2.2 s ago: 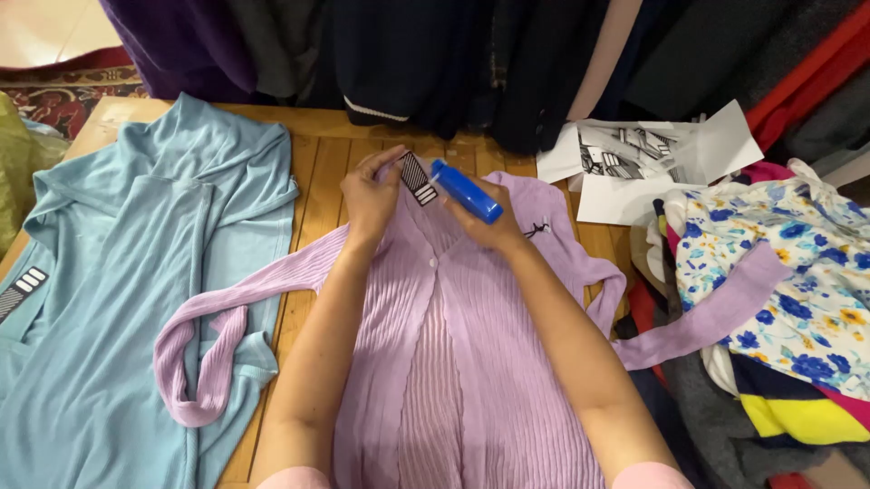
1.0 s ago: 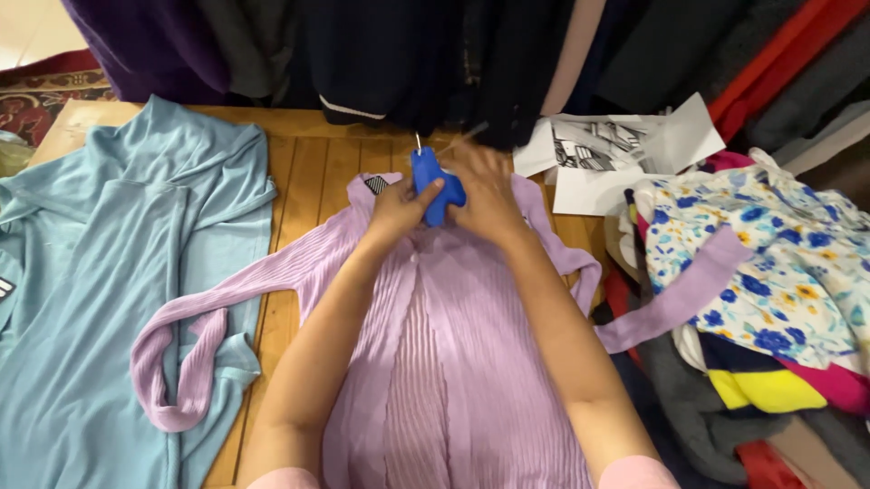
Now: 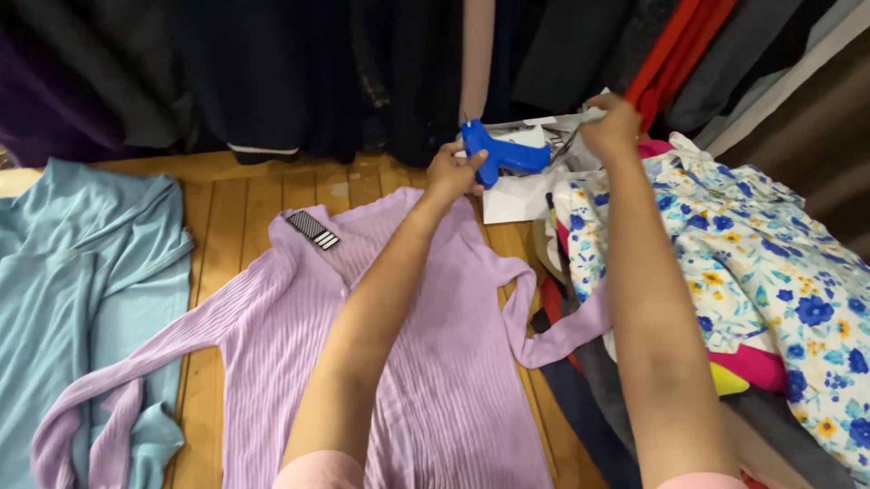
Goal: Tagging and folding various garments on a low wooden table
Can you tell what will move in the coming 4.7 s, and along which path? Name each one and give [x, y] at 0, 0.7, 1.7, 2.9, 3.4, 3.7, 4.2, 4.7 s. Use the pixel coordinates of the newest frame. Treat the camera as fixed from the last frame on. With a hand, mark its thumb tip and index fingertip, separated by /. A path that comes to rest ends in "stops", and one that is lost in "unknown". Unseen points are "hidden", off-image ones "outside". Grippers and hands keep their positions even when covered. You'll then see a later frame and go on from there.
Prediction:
blue tagging gun: [500, 153] [518, 170] [526, 198] stops
left hand: [485, 151]/[466, 148] [395, 187]/[401, 172] [272, 226]/[251, 219] [278, 239]/[272, 227] [277, 237]/[271, 225] [276, 237]/[271, 225] [262, 235]/[244, 223] [261, 234]/[240, 239]
right hand: [587, 125]/[586, 101] [531, 129]/[524, 117] [451, 202]/[453, 195] [386, 230]/[384, 226] [401, 215]/[394, 209] [422, 175]/[417, 162] [424, 177]/[426, 167] [420, 200]/[430, 195]

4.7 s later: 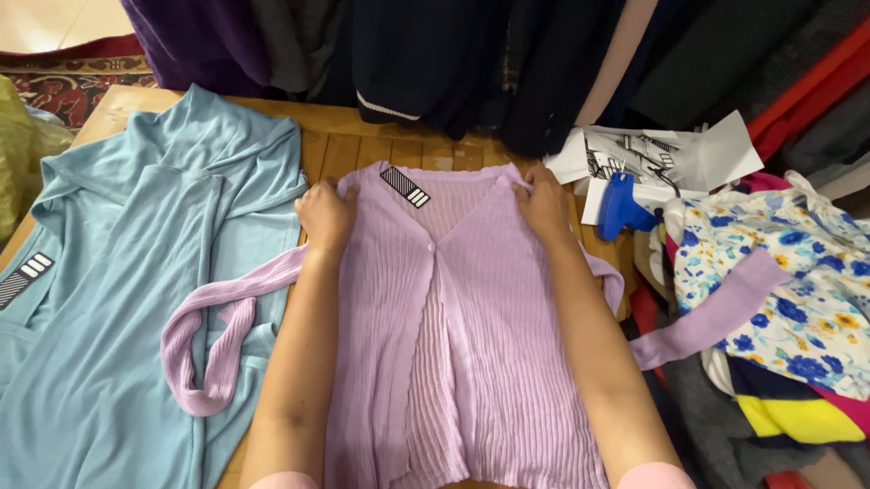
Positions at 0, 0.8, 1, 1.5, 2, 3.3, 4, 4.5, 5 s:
lilac ribbed cardigan: [453, 323] [395, 300] [310, 280] [190, 231] [237, 232] [182, 228] [103, 243] [125, 277] [204, 269]
black and white striped tag: [405, 186] [318, 171] [209, 150] [68, 94] [148, 110] [103, 117] stops
left hand: [356, 190]/[336, 191] [211, 168]/[218, 169] [57, 146]/[65, 147] outside [89, 137]/[105, 122] [130, 300]/[121, 294] outside [54, 346]/[41, 328] [79, 154]/[64, 138]
right hand: [515, 186]/[527, 183] [496, 170]/[502, 169] [443, 147]/[439, 139] [319, 94]/[324, 93] [295, 119]/[293, 108] [284, 290]/[268, 281] [219, 254]/[205, 243] [191, 365]/[205, 355] [300, 138]/[312, 112]

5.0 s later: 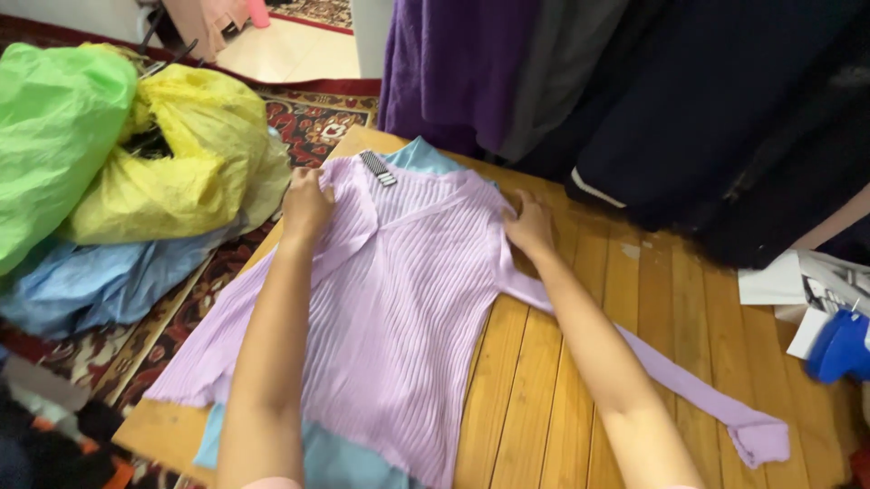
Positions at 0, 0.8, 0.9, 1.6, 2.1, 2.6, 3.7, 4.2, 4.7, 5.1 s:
lilac ribbed cardigan: [387, 306] [375, 285] [374, 287] [375, 281] [373, 281] [377, 282] [373, 274] [395, 296] [398, 303] [405, 313]
black and white striped tag: [378, 168] [360, 177] [361, 179] [370, 170] [376, 164] hidden [368, 172] stops
left hand: [329, 188]/[322, 173] [332, 170]/[320, 143] [345, 181]/[337, 159] [358, 149]/[363, 151] [382, 173]/[377, 158] [380, 164]/[381, 163] [484, 315]/[483, 280] [554, 339]/[543, 324] [578, 307]/[565, 306] [663, 479]/[644, 459]
right hand: [501, 209]/[515, 187] [495, 181]/[504, 177] [500, 187]/[506, 189] [502, 187]/[504, 186] [487, 179]/[496, 181] [493, 184]/[502, 181] [535, 272]/[537, 258] [583, 309]/[595, 302] [584, 328]/[586, 324] [583, 310]/[582, 286]

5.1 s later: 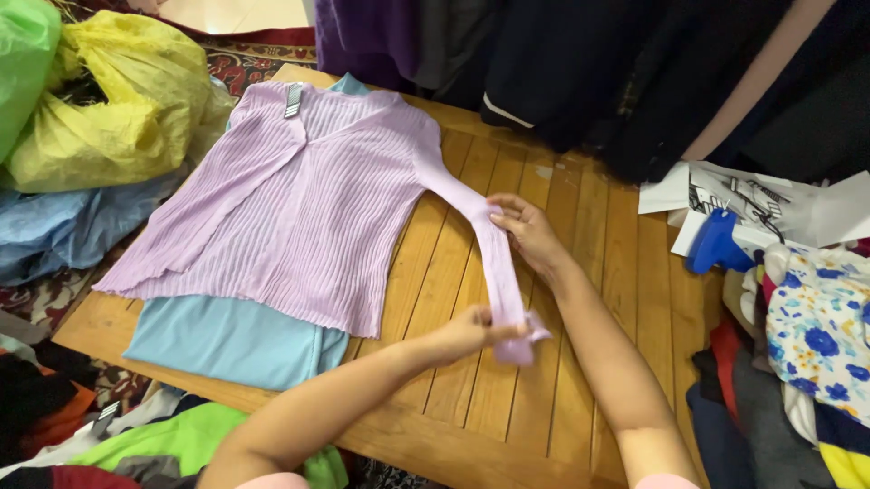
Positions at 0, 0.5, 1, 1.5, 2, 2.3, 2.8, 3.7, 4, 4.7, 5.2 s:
lilac ribbed cardigan: [299, 206] [289, 208] [290, 219] [290, 224] [392, 198] stops
white top with blue flowers: [825, 326] [825, 326] [825, 326] [825, 326] [825, 326] [825, 326] outside outside outside outside outside
left hand: [527, 338]/[524, 332] [273, 315]/[271, 246] [153, 305]/[171, 301] [122, 296]/[110, 315] [279, 254]/[285, 231] [493, 242]/[504, 230] outside [852, 289]/[808, 267] [847, 260]/[828, 257] [772, 251]/[762, 234] [778, 234]/[784, 251]
right hand: [489, 217]/[488, 197] [434, 197]/[434, 187] [411, 156]/[416, 159] [409, 161]/[418, 162] [488, 192]/[491, 191] [661, 224]/[666, 220] outside outside outside outside outside

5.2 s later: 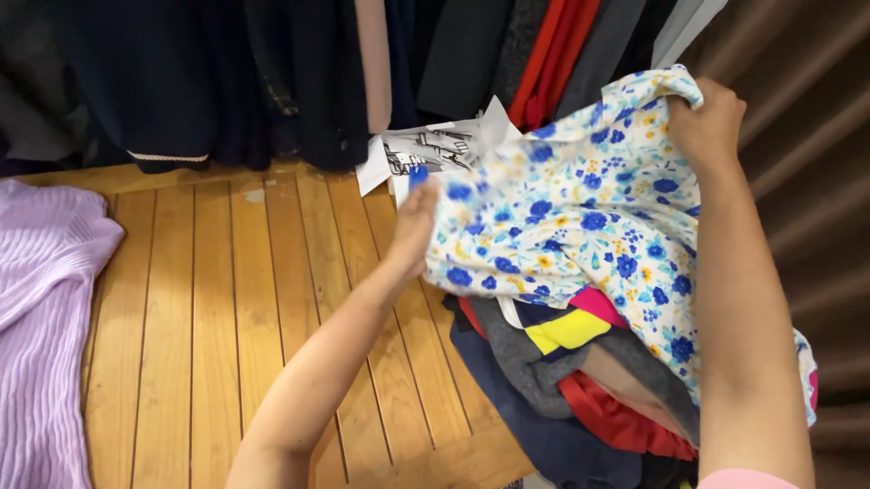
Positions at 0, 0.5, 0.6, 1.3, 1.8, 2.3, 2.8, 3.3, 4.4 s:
white top with blue flowers: [598, 224] [602, 230] [601, 230] [602, 241] [567, 248] [353, 293] [56, 380] outside outside
left hand: [428, 179]/[448, 188] [432, 218]/[445, 213] [430, 213]/[439, 209] [488, 231]/[483, 245] [407, 204]/[408, 202] [125, 281]/[129, 273] outside outside outside
right hand: [678, 91]/[687, 116] [672, 104]/[671, 116] [672, 110]/[669, 118] [643, 140]/[645, 151] [623, 143]/[634, 151] [417, 182]/[432, 168] [158, 299]/[193, 296] [14, 271]/[47, 271] [122, 284]/[126, 273]

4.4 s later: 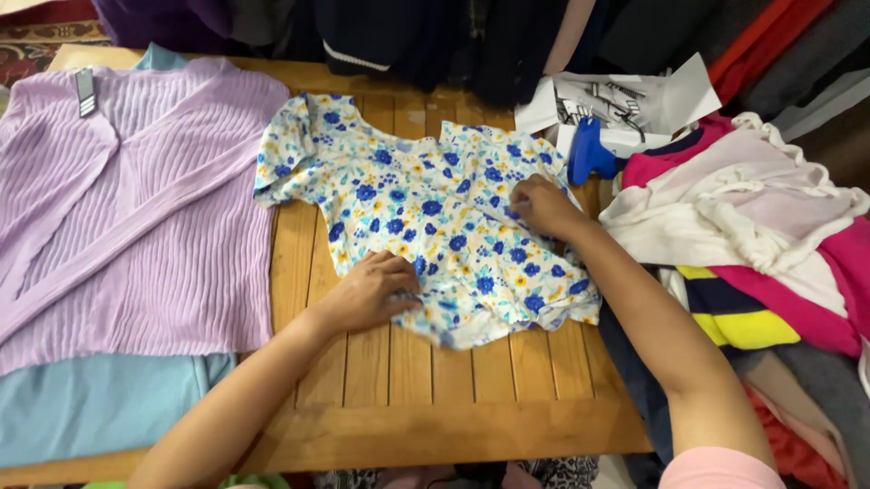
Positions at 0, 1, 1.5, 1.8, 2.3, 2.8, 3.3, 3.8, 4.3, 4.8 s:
white top with blue flowers: [428, 224] [414, 280] [425, 264] [424, 261] [428, 281] [425, 278] [421, 266] [420, 269] [421, 273] [431, 300]
left hand: [422, 309]/[415, 293] [371, 189]/[360, 155] [387, 140]/[363, 116] [385, 130]/[361, 108] [379, 175]/[362, 149] [387, 158]/[360, 133] [378, 153]/[353, 130] [339, 141]/[335, 139] [384, 278]/[376, 237] [368, 334]/[367, 280]
right hand: [514, 212]/[515, 203] [442, 204]/[464, 171] [479, 161]/[495, 140] [481, 146]/[492, 123] [485, 183]/[500, 159] [474, 169]/[504, 151] [468, 161]/[491, 140] [487, 150]/[501, 151] [491, 265]/[501, 226] [518, 327]/[536, 279]

